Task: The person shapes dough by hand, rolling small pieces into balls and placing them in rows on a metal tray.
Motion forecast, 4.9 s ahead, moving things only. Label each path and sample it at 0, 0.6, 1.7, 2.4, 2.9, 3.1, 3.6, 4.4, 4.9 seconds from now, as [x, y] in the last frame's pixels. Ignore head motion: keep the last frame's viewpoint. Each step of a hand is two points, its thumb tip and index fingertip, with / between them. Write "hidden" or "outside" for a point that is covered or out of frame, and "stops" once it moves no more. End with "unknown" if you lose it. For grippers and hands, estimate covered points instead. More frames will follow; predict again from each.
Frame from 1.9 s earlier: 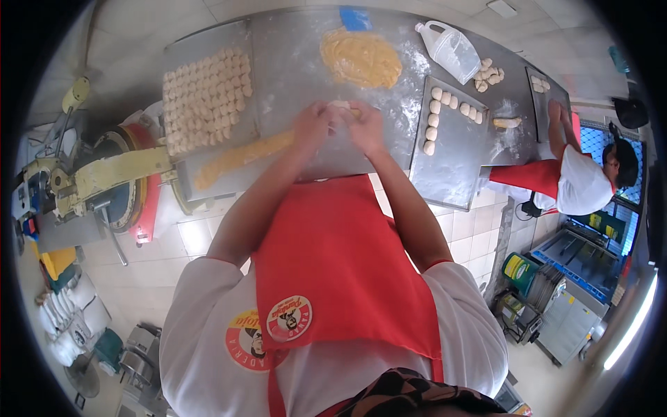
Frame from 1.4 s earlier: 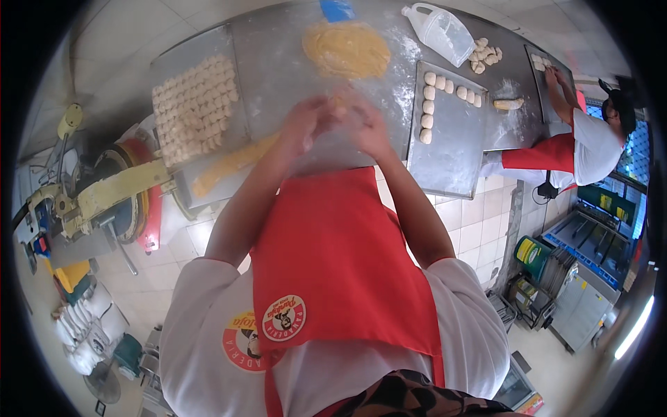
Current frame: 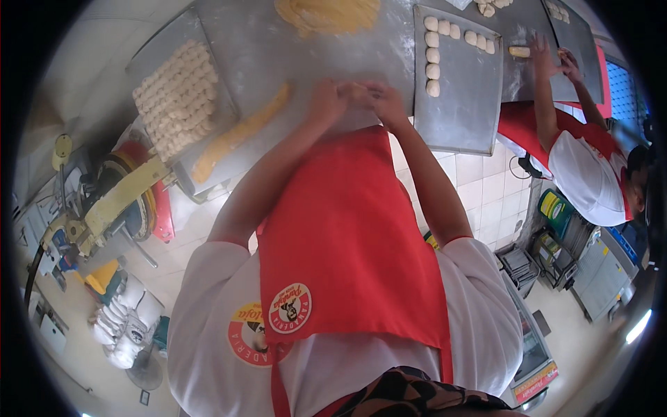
white dough ball: [356, 93] [361, 92] [361, 93] [434, 106] [430, 103] [428, 101] [433, 102] stops
long yellow dough strip: [242, 131] [242, 131] [242, 131] [242, 131] [242, 131] [242, 131] [242, 131] [232, 138] [229, 137]
left hand: [351, 92]/[348, 86] [358, 93]/[358, 86] [327, 97]/[327, 91] [325, 99]/[324, 97] [323, 100]/[321, 97] [324, 99]/[321, 96] [327, 101]/[324, 98] [284, 108]/[275, 101] [276, 108]/[268, 100]
right hand: [358, 93]/[360, 86] [365, 92]/[366, 82] [366, 94]/[365, 82] [424, 106]/[440, 103] [421, 103]/[435, 102] [419, 102]/[434, 100] [428, 103]/[442, 101] [285, 103]/[288, 90] [283, 84]/[282, 82]

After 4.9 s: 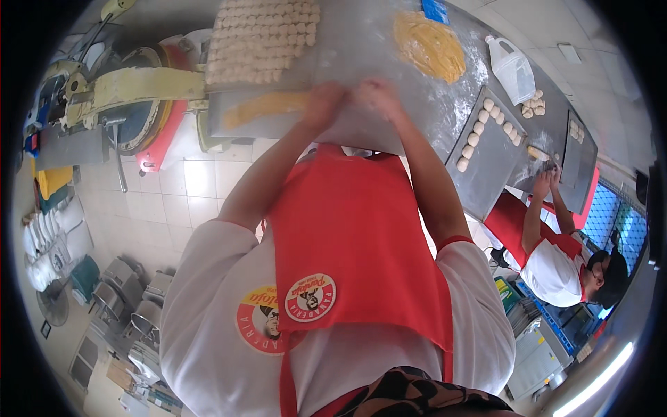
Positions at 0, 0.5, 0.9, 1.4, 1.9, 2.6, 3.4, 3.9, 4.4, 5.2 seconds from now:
white dough ball: hidden hidden [354, 79] [366, 79] [379, 98] [404, 114] [414, 121] [413, 130] stops
small yellow dough piece: hidden [403, 120] [402, 114] [401, 104] [422, 109] [404, 119] [412, 124] hidden hidden hidden
left hand: [348, 102]/[346, 91] [263, 51]/[256, 44] [346, 78]/[347, 70] [359, 72]/[368, 78] [374, 85]/[379, 91] [400, 107]/[399, 102] [405, 118]/[406, 109] [407, 128]/[407, 122] [403, 131]/[409, 127] [404, 128]/[402, 119]
right hand: [366, 86]/[363, 84] [405, 107]/[402, 106] [351, 85]/[354, 81] [394, 91]/[395, 87] [403, 109]/[414, 95] [417, 111]/[412, 107] [419, 120]/[419, 115] [411, 137]/[418, 124] [416, 135]/[419, 125] [414, 130]/[417, 120]

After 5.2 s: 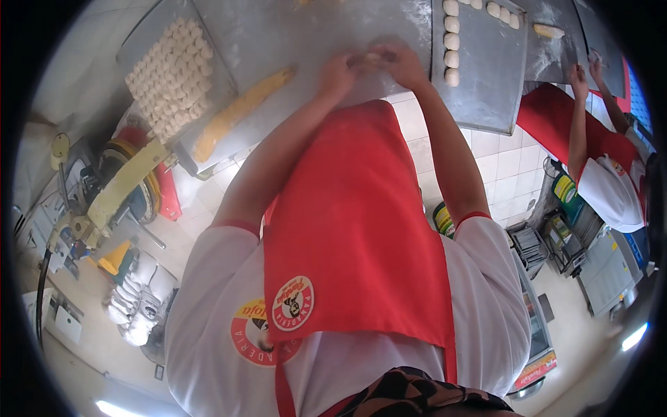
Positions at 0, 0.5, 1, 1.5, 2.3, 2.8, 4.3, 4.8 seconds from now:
white dough ball: [370, 62] [371, 63] [371, 62] [370, 59] [269, 25] [204, 17] stops
white dough ball: hidden hidden hidden hidden hidden hidden [286, 65] [313, 61]
left hand: [364, 65]/[358, 55] [370, 66]/[365, 56] [365, 64]/[365, 57] [364, 62]/[369, 53] [268, 47]/[254, 40] [271, 89]/[266, 81] [277, 63]/[278, 56] [301, 56]/[309, 56]
right hand: [373, 63]/[373, 50] [375, 62]/[379, 53] [374, 61]/[383, 51] [374, 64]/[378, 57] [345, 56]/[352, 45] [276, 88]/[277, 73] [281, 65]/[287, 58] [316, 61]/[317, 52]

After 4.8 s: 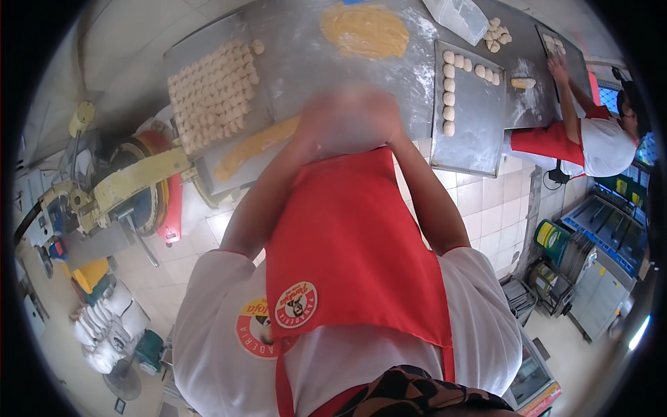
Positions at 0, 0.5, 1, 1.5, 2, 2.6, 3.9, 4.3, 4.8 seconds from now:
white dough ball: [349, 102] [359, 97] [376, 103] [375, 106] [387, 119] [391, 116] [388, 117] [420, 135] [447, 140]
left hand: [341, 95]/[345, 98] [350, 91]/[356, 91] [365, 100]/[364, 94] [368, 104]/[364, 97] [382, 124]/[380, 111] [388, 117]/[385, 110] [358, 117]/[359, 113] [356, 120]/[357, 116] [358, 120]/[354, 119]
right hand: [352, 102]/[352, 95] [360, 100]/[364, 79] [375, 101]/[372, 98] [372, 104]/[372, 100] [387, 120]/[388, 114] [393, 115]/[391, 109] [385, 124]/[388, 110] [411, 136]/[423, 130] [434, 142]/[452, 140]

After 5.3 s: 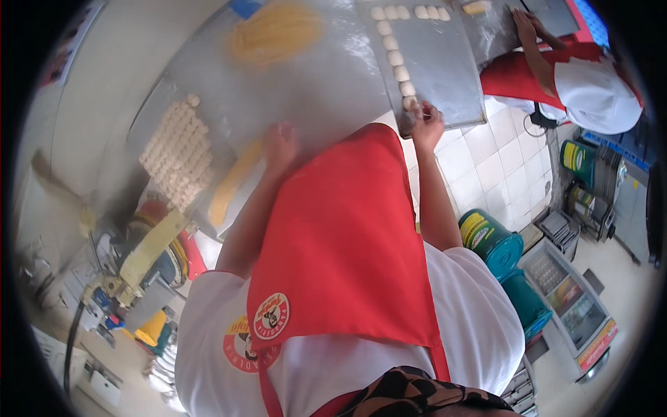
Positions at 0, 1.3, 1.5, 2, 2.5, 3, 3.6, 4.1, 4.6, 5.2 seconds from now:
white dough ball: hidden hidden [233, 150] [257, 121] [285, 117] [303, 113] [325, 115] [326, 109] [322, 114] [327, 123]
left hand: [295, 129]/[287, 122] [215, 162]/[210, 161] [233, 144]/[233, 137] [250, 119]/[259, 112] [286, 114]/[289, 105] [300, 110]/[302, 105] [325, 116]/[322, 108] [322, 114]/[323, 106] [320, 121]/[308, 109] [321, 126]/[319, 113]
right hand: [416, 106]/[423, 102] [263, 129]/[267, 125] [235, 153]/[241, 143] [282, 110]/[282, 101] [292, 112]/[294, 101] [303, 111]/[305, 102] [333, 120]/[328, 109] [327, 110]/[328, 97] [304, 96]/[310, 83] [334, 124]/[328, 111]

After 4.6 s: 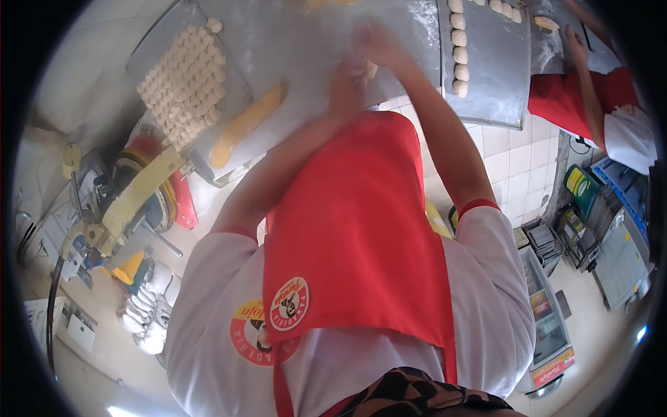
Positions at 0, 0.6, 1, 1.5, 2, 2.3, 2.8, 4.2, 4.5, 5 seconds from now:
white dough ball: [368, 70] [369, 80] [383, 78] [479, 14] [465, 7] [473, 9] stops
white dough ball: hidden hidden hidden hidden hidden hidden hidden [293, 66] [325, 55] [327, 55]
long yellow dough strip: [245, 123] [245, 123] [245, 123] [245, 123] [245, 123] [245, 123] [225, 142] [225, 153] stops
left hand: [361, 76]/[351, 60] [359, 81]/[359, 67] [379, 72]/[380, 62] [441, 9]/[433, 1] [442, 9]/[436, 0] [308, 83]/[292, 70] [277, 109]/[269, 98] [276, 65]/[277, 58] [313, 61]/[317, 52] [309, 47]/[325, 45]
right hand: [350, 45]/[359, 33] [375, 83]/[372, 68] [377, 83]/[387, 68] [471, 11]/[479, 15] [466, 11]/[475, 10] [440, 33]/[434, 36] [281, 102]/[282, 85] [304, 67]/[306, 61] [328, 56]/[326, 49] [329, 63]/[331, 38]

